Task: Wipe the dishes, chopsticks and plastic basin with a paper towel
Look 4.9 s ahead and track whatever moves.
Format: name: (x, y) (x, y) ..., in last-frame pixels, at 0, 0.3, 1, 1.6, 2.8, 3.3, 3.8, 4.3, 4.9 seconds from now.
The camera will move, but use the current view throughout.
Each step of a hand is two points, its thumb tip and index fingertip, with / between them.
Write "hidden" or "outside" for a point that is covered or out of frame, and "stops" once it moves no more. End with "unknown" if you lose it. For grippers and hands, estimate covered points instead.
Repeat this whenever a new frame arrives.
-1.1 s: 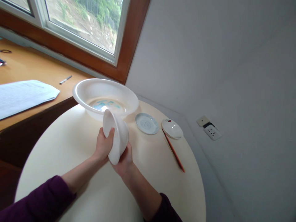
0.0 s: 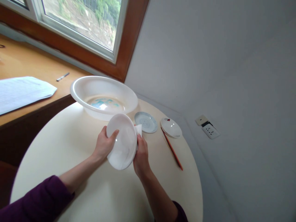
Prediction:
plain white bowl: (122, 142) (123, 144) (129, 152) (129, 149) (146, 136) (153, 117) (148, 118) stops
white paper towel: (139, 130) (136, 129) (152, 152) (156, 141) (161, 158) (157, 133) (152, 132) stops
left hand: (119, 129)/(114, 131) (119, 130)/(114, 131) (124, 135)/(119, 137) (122, 135)/(120, 137) (119, 131)/(118, 136) stops
right hand: (138, 133)/(132, 128) (135, 129)/(123, 132) (147, 137)/(141, 139) (155, 133)/(151, 140) (156, 144)/(156, 151) (155, 125)/(156, 130) (151, 126)/(153, 129) stops

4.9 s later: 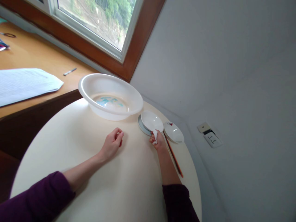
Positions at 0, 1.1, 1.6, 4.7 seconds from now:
white bowl with red flower pattern: (174, 133) (174, 133) (174, 133) (126, 150)
white paper towel: (155, 136) (159, 145) (184, 128) (124, 158)
left hand: (124, 132)/(122, 137) (125, 133)/(123, 138) (125, 133)/(123, 139) (128, 139)/(133, 149)
right hand: (154, 130)/(154, 132) (160, 133)/(154, 140) (184, 130)/(184, 125) (127, 177)/(122, 165)

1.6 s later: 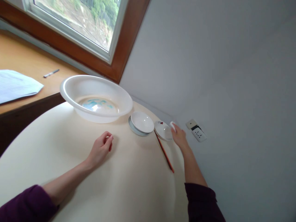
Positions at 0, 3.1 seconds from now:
white bowl with red flower pattern: (164, 131) (116, 152)
white paper towel: (173, 126) (114, 161)
left hand: (114, 136)/(112, 141) (117, 141)/(122, 151)
right hand: (172, 128)/(173, 123) (118, 180)/(112, 169)

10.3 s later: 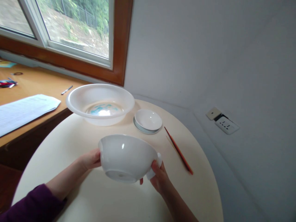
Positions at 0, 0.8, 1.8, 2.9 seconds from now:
white bowl with red flower pattern: (129, 158) (130, 149) (136, 156) (128, 151)
white paper towel: (154, 168) (158, 145) (114, 151) (147, 152)
left hand: (104, 151)/(116, 145) (114, 138)/(124, 135) (108, 135)/(124, 140) (112, 138)/(123, 136)
right hand: (152, 159)/(140, 162) (154, 145)/(153, 137) (107, 161)/(107, 144) (145, 159)/(146, 141)

